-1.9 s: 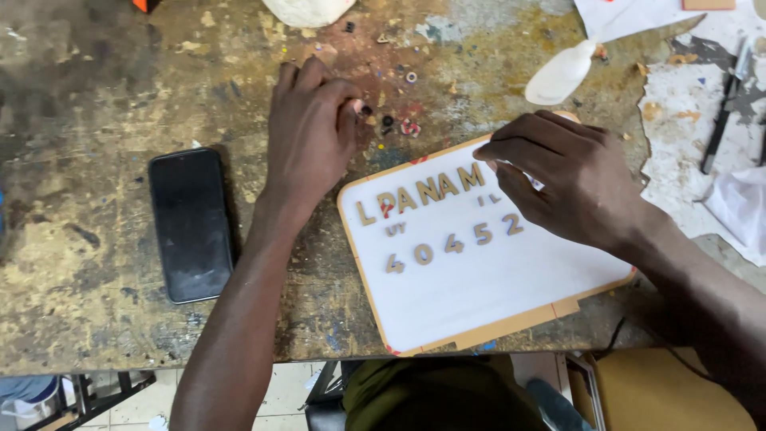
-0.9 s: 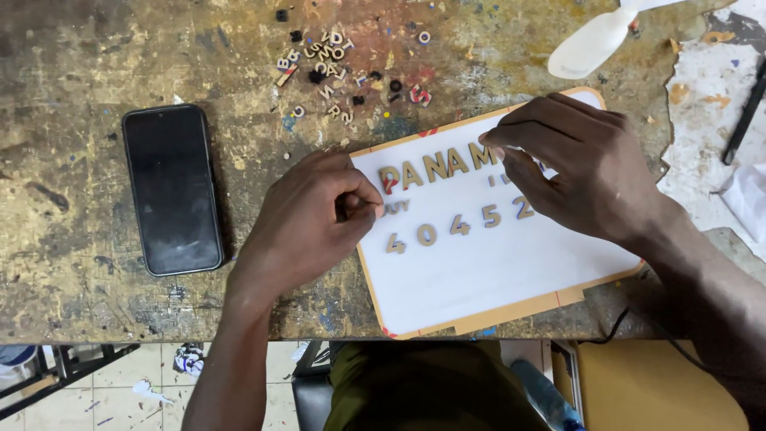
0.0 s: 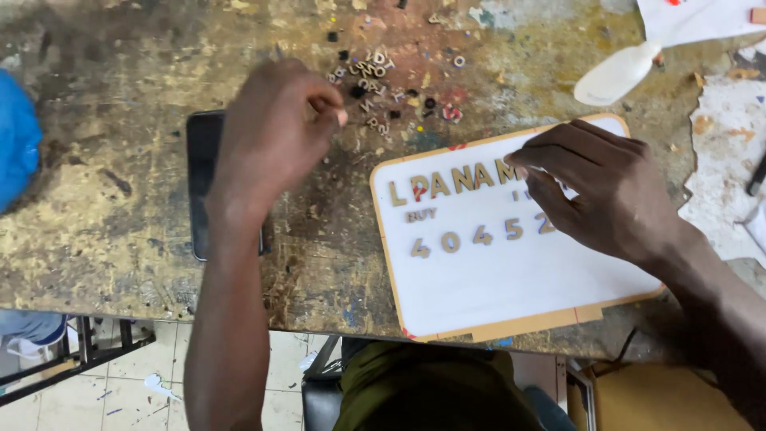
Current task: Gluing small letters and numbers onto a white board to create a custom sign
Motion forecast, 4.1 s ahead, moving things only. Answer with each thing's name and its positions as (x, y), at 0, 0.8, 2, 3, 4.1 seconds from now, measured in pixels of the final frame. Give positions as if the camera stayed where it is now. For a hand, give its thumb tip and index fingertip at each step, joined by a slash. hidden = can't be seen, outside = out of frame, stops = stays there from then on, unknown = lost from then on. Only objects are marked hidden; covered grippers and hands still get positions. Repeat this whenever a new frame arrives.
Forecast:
small wooden letter G: hidden (524, 146) (505, 151) (499, 159) (445, 207)
left hand: (346, 118)/(344, 110) (520, 146)/(527, 142) (497, 150)/(507, 145) (501, 166)/(500, 166) (479, 122)/(475, 118)
right hand: (532, 168)/(512, 162) (517, 175)/(514, 166) (516, 156)/(517, 146) (514, 159)/(514, 159) (450, 204)/(446, 198)

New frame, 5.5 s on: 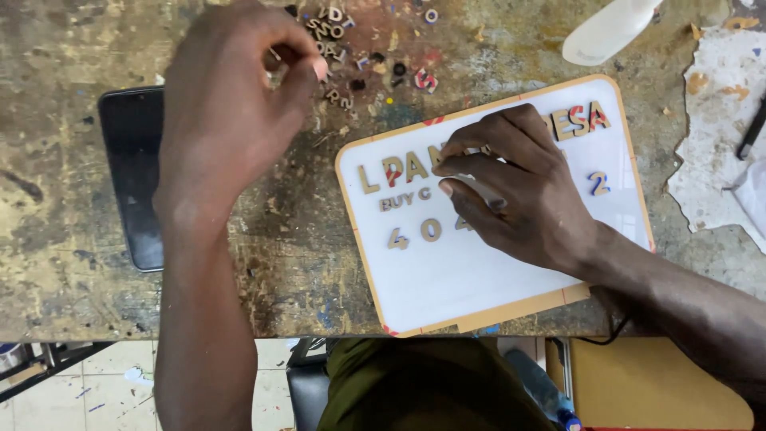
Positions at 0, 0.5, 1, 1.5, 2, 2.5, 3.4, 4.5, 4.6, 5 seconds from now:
small wooden letter S: hidden (346, 104) (396, 118) (465, 135) (477, 151) (481, 142) (480, 179) stops
left hand: (317, 62)/(314, 67) (332, 103)/(329, 94) (349, 92)/(353, 91) (464, 129)/(454, 139) (480, 154)/(484, 157) (476, 142)/(479, 145) (457, 123)/(467, 121) (464, 132)/(472, 125) stops
right hand: (443, 179)/(442, 172) (464, 164)/(460, 162) (468, 162)/(467, 162) (481, 160)/(481, 138) (503, 157)/(488, 150) (498, 144)/(497, 139) (487, 172)/(481, 172) (481, 176)/(479, 172) stops

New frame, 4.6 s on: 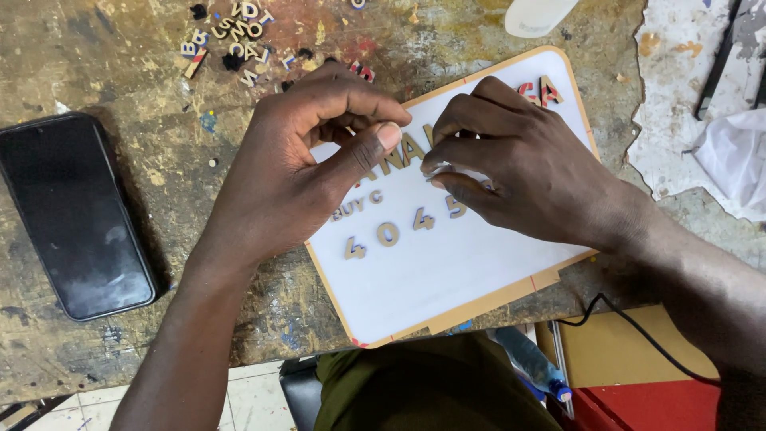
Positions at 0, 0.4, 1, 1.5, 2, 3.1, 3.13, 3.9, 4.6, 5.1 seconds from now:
right hand: (429, 172)/(428, 168) (429, 172)/(434, 169) (432, 164)/(436, 168) (431, 171)/(431, 173) (429, 156)/(443, 156) (429, 161)/(436, 165) (429, 161)/(437, 165) (432, 161)/(441, 164) (439, 152)/(447, 148) (437, 164)/(436, 167)

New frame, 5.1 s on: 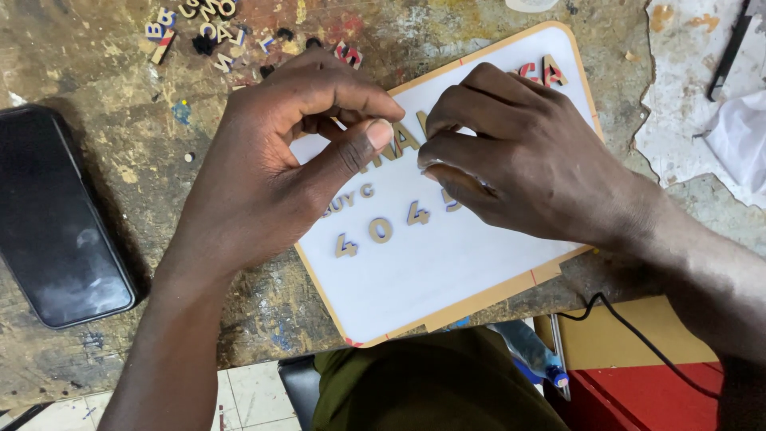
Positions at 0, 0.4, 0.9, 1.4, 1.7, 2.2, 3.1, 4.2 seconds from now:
left hand: (386, 128)/(397, 114) (384, 129)/(398, 114) (391, 129)/(400, 116) (382, 122)/(394, 116) (347, 96)/(359, 78) (310, 59)/(328, 50) (210, 62)/(223, 28) (424, 143)/(420, 137)
right hand: (431, 154)/(430, 157) (425, 156)/(433, 154) (427, 148)/(444, 141) (442, 117)/(463, 104) (481, 74)/(554, 91) (469, 90)/(538, 90) (455, 100)/(529, 116) (446, 149)/(437, 118)

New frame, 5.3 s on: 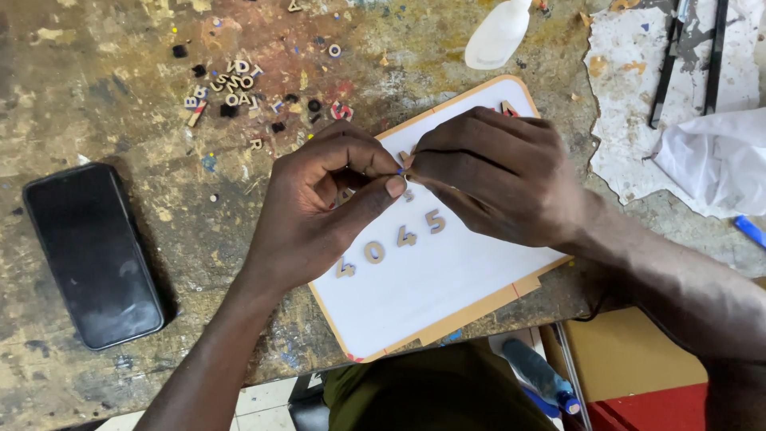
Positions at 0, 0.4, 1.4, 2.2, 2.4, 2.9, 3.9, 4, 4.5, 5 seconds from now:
small blue-backed wooden letter: (402, 172) (465, 162) (460, 169) (436, 192) (434, 193) (431, 189) hidden hidden hidden hidden
left hand: (402, 182)/(396, 182) (394, 172)/(397, 171) (396, 174)/(401, 170) (421, 197)/(431, 180) (413, 201)/(429, 182) (411, 198)/(420, 178) (217, 98)/(218, 94) (225, 100)/(216, 87) (213, 91)/(218, 95) (348, 146)/(348, 156)
right hand: (411, 177)/(413, 165) (475, 154)/(479, 157) (463, 164)/(466, 162) (441, 197)/(437, 185) (438, 198)/(445, 183) (440, 193)/(443, 180) (433, 193)/(430, 188) (434, 196)/(430, 187) (433, 199)/(426, 191) (434, 194)/(423, 173)

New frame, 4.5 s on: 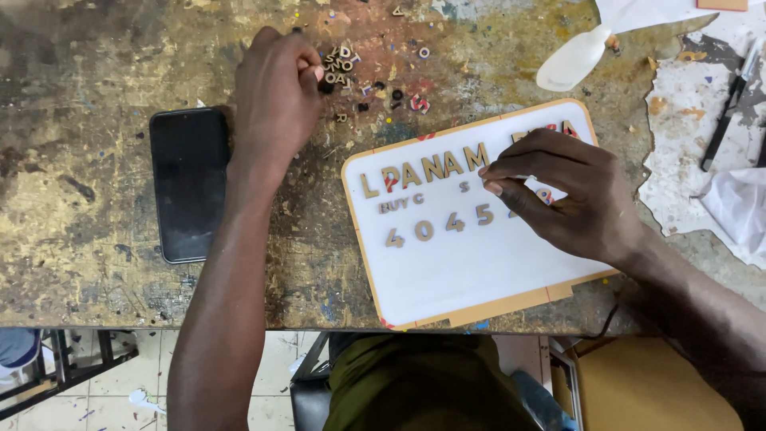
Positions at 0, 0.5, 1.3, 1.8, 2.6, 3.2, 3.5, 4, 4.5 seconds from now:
small blue-backed wooden letter: hidden hidden hidden hidden hidden hidden (478, 171) (529, 171) (575, 141)
small wooden letter B with blue edges: hidden hidden (568, 163) (562, 164) (551, 171) (554, 172) hidden hidden hidden
left hand: (313, 68)/(317, 71) (429, 125)/(429, 131) (472, 154)/(481, 151) (468, 163)/(474, 161) (467, 168)/(471, 165) (471, 166)/(475, 161) (468, 169)/(470, 160) (499, 188)/(496, 175) (482, 176)/(486, 168)
right hand: (494, 183)/(488, 176) (497, 177)/(489, 160) (593, 149)/(584, 148) (587, 151)/(568, 143) (587, 164)/(592, 161) (575, 163)/(579, 157) (572, 152)/(570, 140) (540, 176)/(533, 170) (586, 140)/(577, 133)

